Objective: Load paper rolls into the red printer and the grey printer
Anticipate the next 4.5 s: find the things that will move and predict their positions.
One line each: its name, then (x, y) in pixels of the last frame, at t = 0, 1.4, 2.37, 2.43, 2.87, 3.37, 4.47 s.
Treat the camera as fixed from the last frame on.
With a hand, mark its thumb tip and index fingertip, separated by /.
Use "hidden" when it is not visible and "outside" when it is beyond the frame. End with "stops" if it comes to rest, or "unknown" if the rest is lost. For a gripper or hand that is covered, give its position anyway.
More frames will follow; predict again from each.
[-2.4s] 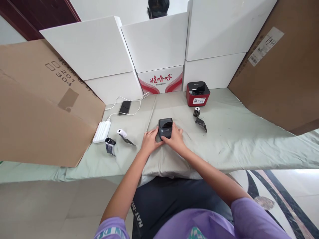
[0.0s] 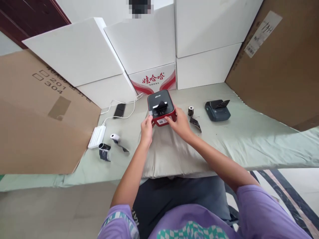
red printer with dark lid: (161, 108) (157, 125) stops
black paper roll with white end: (191, 112) (192, 112) (192, 112) (192, 112) (192, 112) (191, 112) (155, 117)
white paper roll with dark tail: hidden (157, 121) (154, 119) (143, 117) (94, 134) (104, 134) (107, 134)
left hand: (152, 114)/(155, 114) (147, 127)/(147, 122) (152, 122)/(152, 117) (142, 123)/(141, 116) (98, 134)/(92, 130) (110, 135)/(108, 134) (189, 175)/(186, 174)
right hand: (165, 117)/(168, 103) (189, 111)/(191, 111) (189, 112)/(190, 111) (189, 112)/(189, 111) (190, 112)/(190, 112) (189, 112)/(190, 112) (162, 118)/(158, 116)

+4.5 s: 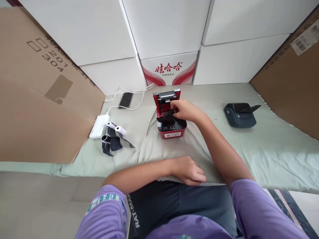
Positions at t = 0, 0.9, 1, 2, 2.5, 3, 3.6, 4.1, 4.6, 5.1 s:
grey portable printer: (240, 116) (240, 116) (240, 116) (240, 116) (240, 116) (240, 116) (231, 116) (175, 126) stops
red printer with dark lid: (171, 121) (170, 119) (170, 119) (170, 120) (201, 95) (230, 87) stops
left hand: (200, 183)/(195, 181) (200, 183)/(195, 180) (200, 183)/(195, 180) (159, 131)/(155, 122) (201, 109)/(192, 98) (231, 93)/(222, 83) (227, 130)/(221, 111) (173, 138)/(168, 122) (175, 141)/(166, 119) (174, 141)/(168, 122)
right hand: (176, 116)/(172, 113) (172, 115)/(169, 113) (173, 115)/(169, 108) (177, 133)/(173, 108) (200, 113)/(207, 85) (228, 98)/(235, 82) (256, 106)/(235, 105) (184, 117)/(176, 113) (183, 120)/(180, 114) (182, 120)/(179, 115)

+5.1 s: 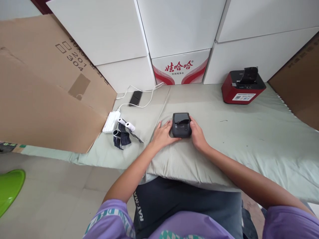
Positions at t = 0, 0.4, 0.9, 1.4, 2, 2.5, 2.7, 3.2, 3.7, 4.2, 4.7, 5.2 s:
white paper roll with dark tail: (122, 121) (122, 121) (122, 121) (122, 121) (122, 121) (122, 121) (122, 121) (117, 115) (181, 102) (180, 117) (182, 119) hidden
black paper roll with white end: hidden hidden (181, 120) (182, 118) (183, 98) (141, 115) (142, 117) stops
left hand: (181, 140)/(176, 121) (180, 140)/(175, 119) (179, 138)/(174, 119) (179, 138)/(174, 119) (180, 137)/(175, 119) (177, 134)/(174, 120) (176, 133)/(174, 119) (175, 134)/(174, 121) (178, 137)/(174, 119) (178, 138)/(175, 119) stops
right hand: (191, 120)/(187, 114) (191, 120)/(186, 114) (191, 116)/(188, 109) (185, 118)/(183, 116) (179, 104)/(181, 96) (141, 118)/(140, 113) (131, 114)/(129, 109) (120, 118)/(115, 114) (179, 106)/(177, 100) (183, 117)/(178, 115) (180, 104)/(179, 102) (183, 119)/(182, 112)

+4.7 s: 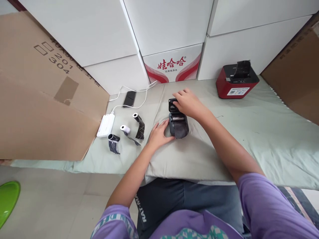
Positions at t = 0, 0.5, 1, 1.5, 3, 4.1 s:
grey portable printer: (178, 123) (179, 124) (178, 124) (235, 125) (249, 125) (249, 125)
red printer with dark lid: (237, 81) (237, 81) (237, 81) (237, 81) (176, 118) (175, 120)
left hand: (174, 137)/(171, 119) (173, 137)/(170, 119) (174, 137)/(171, 119) (228, 140)/(222, 117) (163, 121)/(169, 120) (163, 123)/(165, 112)
right hand: (175, 103)/(174, 101) (180, 117)/(178, 110) (176, 120)/(175, 115) (233, 110)/(225, 108) (179, 131)/(181, 114) (191, 115)/(185, 108)

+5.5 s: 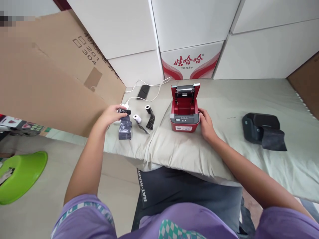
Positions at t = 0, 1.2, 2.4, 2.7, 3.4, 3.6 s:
black paper roll with white end: (124, 112) (131, 117) stops
black paper roll with white end: (149, 110) (176, 103) (185, 107) (186, 110) hidden hidden
left hand: (129, 115)/(127, 110) (177, 109)/(180, 98) (193, 104)/(190, 110) (188, 84)/(187, 95) (186, 105)/(188, 104) (187, 112)/(186, 108)

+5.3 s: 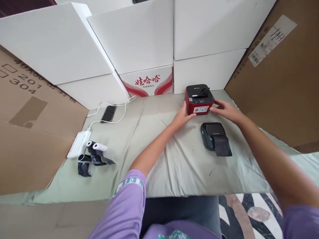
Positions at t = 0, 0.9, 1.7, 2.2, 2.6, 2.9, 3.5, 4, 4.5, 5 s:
grey portable printer: (213, 136) (152, 141) (152, 144) (152, 143) (150, 144) (150, 144) (151, 141) (152, 140) (151, 140) (152, 133)
white paper roll with dark tail: hidden hidden hidden hidden hidden hidden (152, 135) (153, 133) (114, 117) (112, 133)
left hand: (199, 116)/(188, 100) (151, 153)/(148, 129) (150, 155)/(146, 134) (150, 154)/(146, 135) (149, 154)/(145, 133) (149, 154)/(146, 134) (149, 154)/(146, 133) (149, 154)/(146, 134) (153, 155)/(146, 134) (148, 153)/(147, 136)
right hand: (210, 110)/(208, 103) (160, 129)/(156, 120) (155, 135)/(158, 123) (159, 133)/(159, 126) (156, 138)/(157, 131) (155, 140)/(157, 131) (155, 126)/(152, 122) (152, 136)/(153, 131) (107, 122)/(114, 113) (110, 137)/(110, 132)

